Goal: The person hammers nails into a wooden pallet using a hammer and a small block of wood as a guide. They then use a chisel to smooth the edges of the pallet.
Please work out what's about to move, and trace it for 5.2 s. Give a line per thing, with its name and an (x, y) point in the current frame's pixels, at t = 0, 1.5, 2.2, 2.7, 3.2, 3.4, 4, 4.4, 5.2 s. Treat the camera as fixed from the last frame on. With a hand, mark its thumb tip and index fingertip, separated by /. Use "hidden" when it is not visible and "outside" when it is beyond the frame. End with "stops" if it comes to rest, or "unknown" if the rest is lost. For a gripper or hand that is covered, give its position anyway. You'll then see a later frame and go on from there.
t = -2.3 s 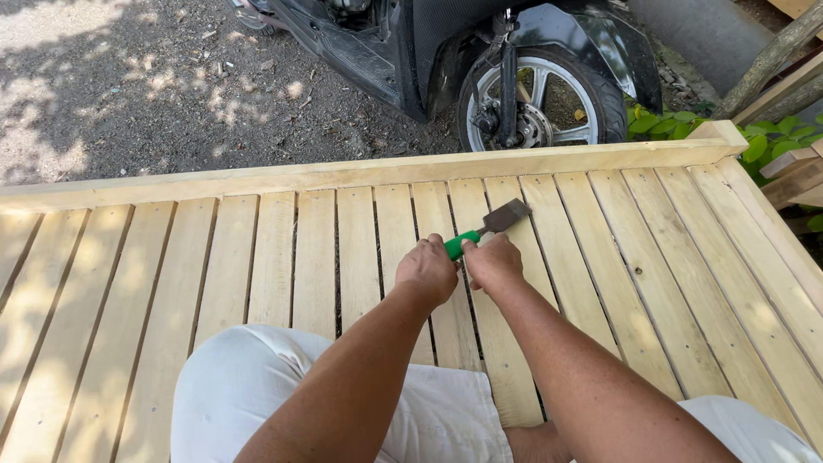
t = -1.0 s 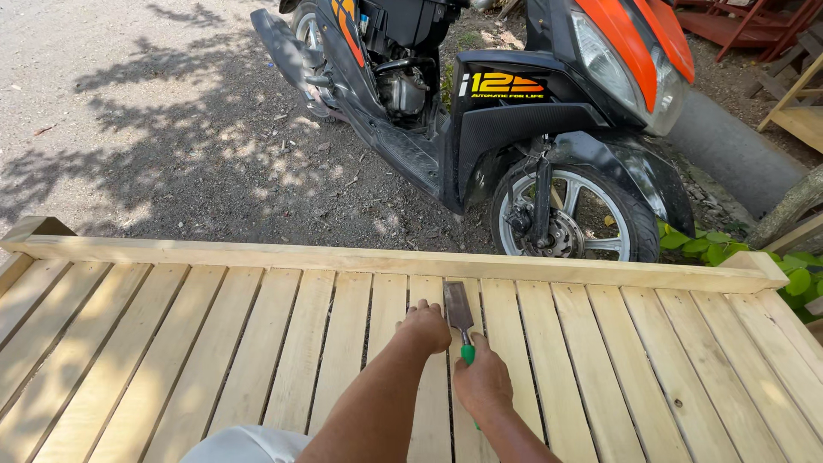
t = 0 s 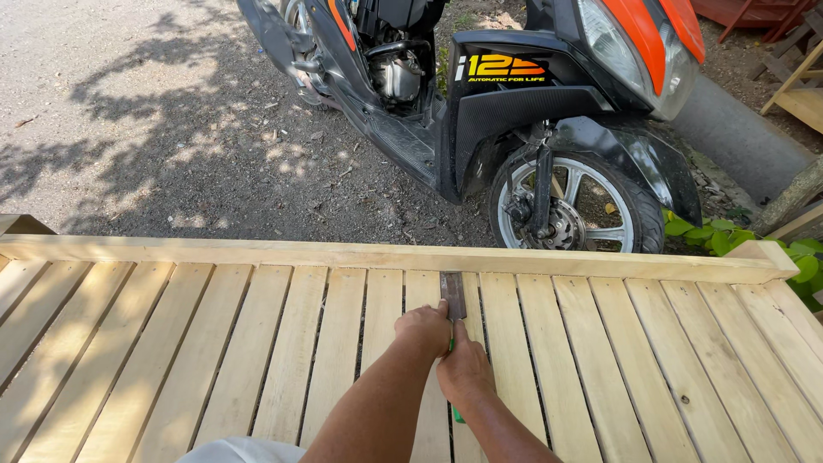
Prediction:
left hand: (439, 341)/(442, 301) (420, 334)/(450, 312) (427, 338)/(444, 298) (428, 332)/(438, 305) (451, 332)/(455, 305) (443, 335)/(452, 303) (456, 341)/(453, 300) (457, 342)/(459, 305) (450, 337)/(454, 304)
right hand: (450, 349)/(458, 324) (464, 369)/(471, 336) (455, 352)/(463, 319) (445, 353)/(460, 318) (471, 350)/(479, 324) stops

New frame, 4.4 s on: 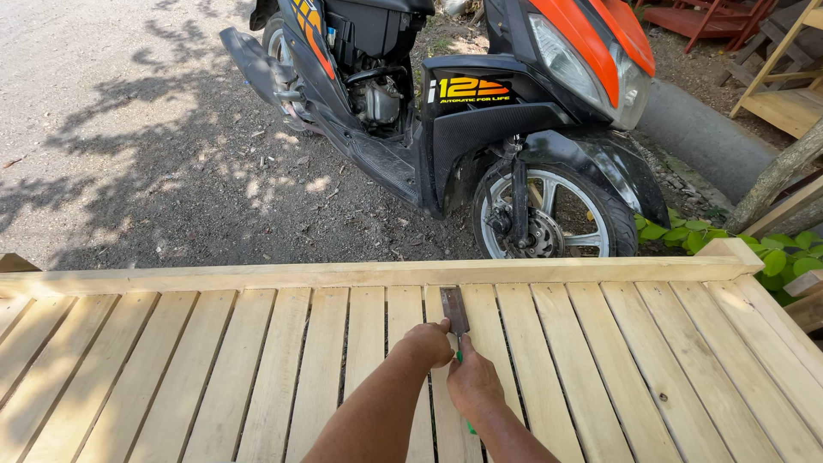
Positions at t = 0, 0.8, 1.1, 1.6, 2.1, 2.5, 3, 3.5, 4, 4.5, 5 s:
wide chisel with green handle: (459, 340) (454, 338) (453, 338) (448, 339) (447, 339) (445, 340) (427, 339) (425, 336) (423, 338) (415, 337) (413, 338)
left hand: (444, 355)/(446, 318) (438, 351)/(440, 318) (435, 346)/(440, 316) (436, 346)/(436, 317) (433, 345)/(435, 320) (436, 345)/(429, 317) (421, 345)/(413, 332) (430, 349)/(416, 345) (430, 351)/(414, 347) (422, 345)/(404, 344) (417, 352)/(402, 345)
right hand: (458, 360)/(467, 337) (452, 360)/(463, 335) (450, 353)/(461, 329) (446, 355)/(455, 330) (442, 360)/(454, 332) (439, 357)/(448, 333) (421, 359)/(432, 337) (417, 364)/(424, 347) (415, 362)/(427, 340) (405, 360)/(413, 346) (401, 363)/(410, 350)

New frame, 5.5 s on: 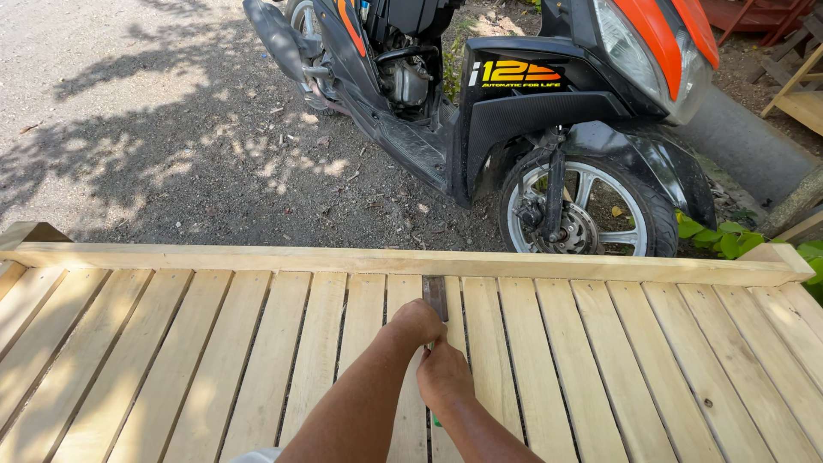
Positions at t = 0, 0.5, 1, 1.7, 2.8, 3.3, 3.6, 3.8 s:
wide chisel with green handle: (438, 327) (438, 327) (438, 327) (441, 328) (442, 325) (435, 328) (416, 327) (417, 327)
left hand: (439, 339)/(427, 332) (438, 341)/(423, 331) (441, 338)/(428, 334) (429, 343)/(427, 327) (417, 335)/(430, 312) (419, 332)/(423, 317) (398, 324)/(405, 316) (399, 327)/(407, 318)
right hand: (429, 349)/(437, 339) (427, 352)/(437, 342) (429, 348)/(437, 336) (433, 344)/(446, 321) (437, 347)/(451, 323) (429, 347)/(443, 323) (411, 346)/(424, 324) (411, 347)/(425, 323)

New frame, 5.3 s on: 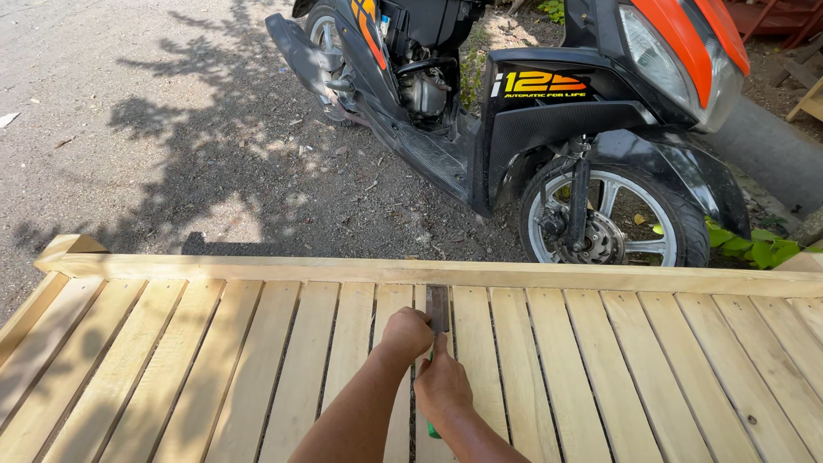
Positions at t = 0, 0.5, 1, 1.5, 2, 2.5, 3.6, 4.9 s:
wide chisel with green handle: (436, 337) (432, 336) (427, 336) (429, 335) (424, 337) (422, 340) (428, 337) (525, 340)
left hand: (427, 332)/(428, 318) (431, 336)/(421, 336) (429, 341)/(419, 339) (429, 338)/(423, 336) (427, 334)/(418, 331) (428, 324)/(421, 321) (436, 335)/(430, 329) (526, 341)/(507, 322)
right hand: (428, 362)/(443, 335) (422, 357)/(431, 346) (414, 356)/(419, 357) (420, 359)/(423, 361) (407, 375)/(422, 342) (419, 351)/(407, 338) (433, 360)/(419, 352) (529, 369)/(525, 344)

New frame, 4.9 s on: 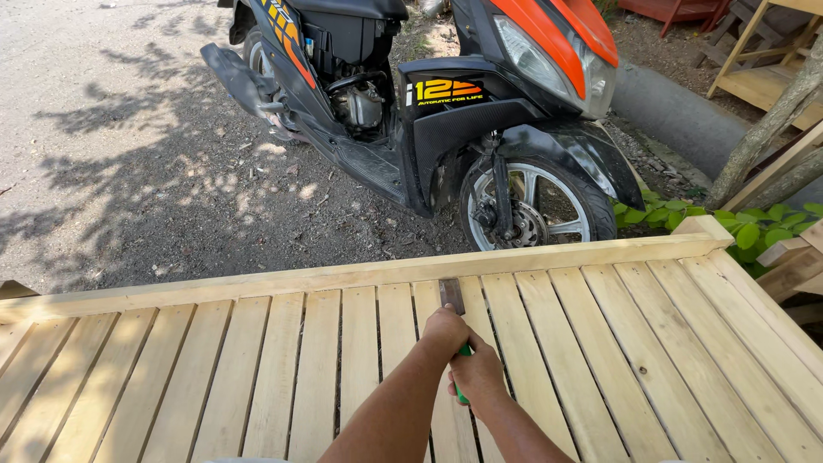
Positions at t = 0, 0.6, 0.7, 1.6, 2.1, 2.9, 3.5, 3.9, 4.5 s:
wide chisel with green handle: (458, 329) (457, 330) (458, 331) (466, 329) stops
left hand: (464, 331)/(448, 316) (463, 336)/(454, 327) (462, 336)/(454, 326) (475, 334)/(461, 322) (485, 335)/(474, 334) (484, 341)/(466, 308) (488, 345)/(470, 313) (485, 339)/(467, 312) (486, 347)/(465, 317)
right hand: (452, 355)/(450, 333) (455, 348)/(451, 351) (455, 349)/(452, 349) (463, 352)/(467, 356) (477, 350)/(479, 347) (475, 356)/(478, 351) (471, 356)/(477, 356) (470, 353)/(475, 350) (465, 347)/(467, 355)

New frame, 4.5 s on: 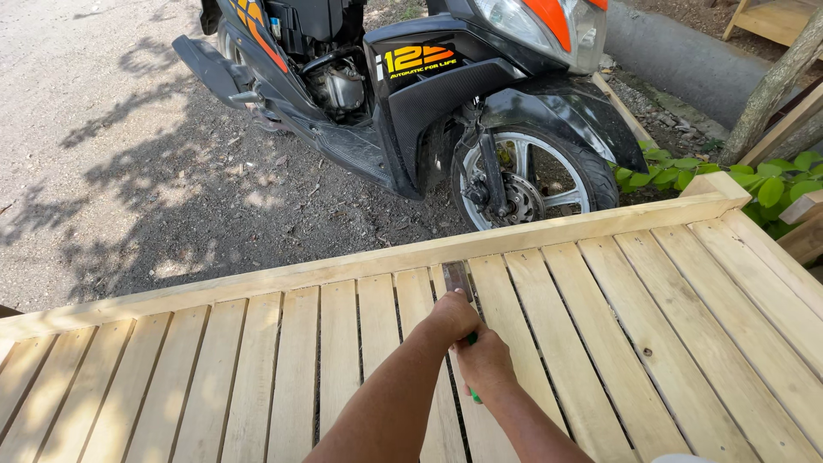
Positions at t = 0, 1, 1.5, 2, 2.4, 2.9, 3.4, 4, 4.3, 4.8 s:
wide chisel with green handle: (464, 316) (467, 314) (466, 312) (481, 311) (479, 312) (469, 311) (469, 309) (460, 314) stops
left hand: (480, 333)/(459, 303) (483, 321)/(463, 305) (477, 322)/(461, 292) (487, 320)/(480, 290) (486, 310)/(483, 298) (477, 317)/(473, 295) (477, 307)/(473, 296) (466, 309)/(458, 306) (470, 315)/(463, 301) (472, 314)/(460, 302)
right hand: (453, 337)/(459, 345) (454, 336)/(462, 330) (459, 341)/(468, 332) (472, 338)/(475, 318) (459, 327)/(471, 313) (454, 323)/(457, 312) (452, 324)/(457, 312) (446, 329)/(447, 322) (452, 335)/(455, 325) (455, 331)/(455, 332)

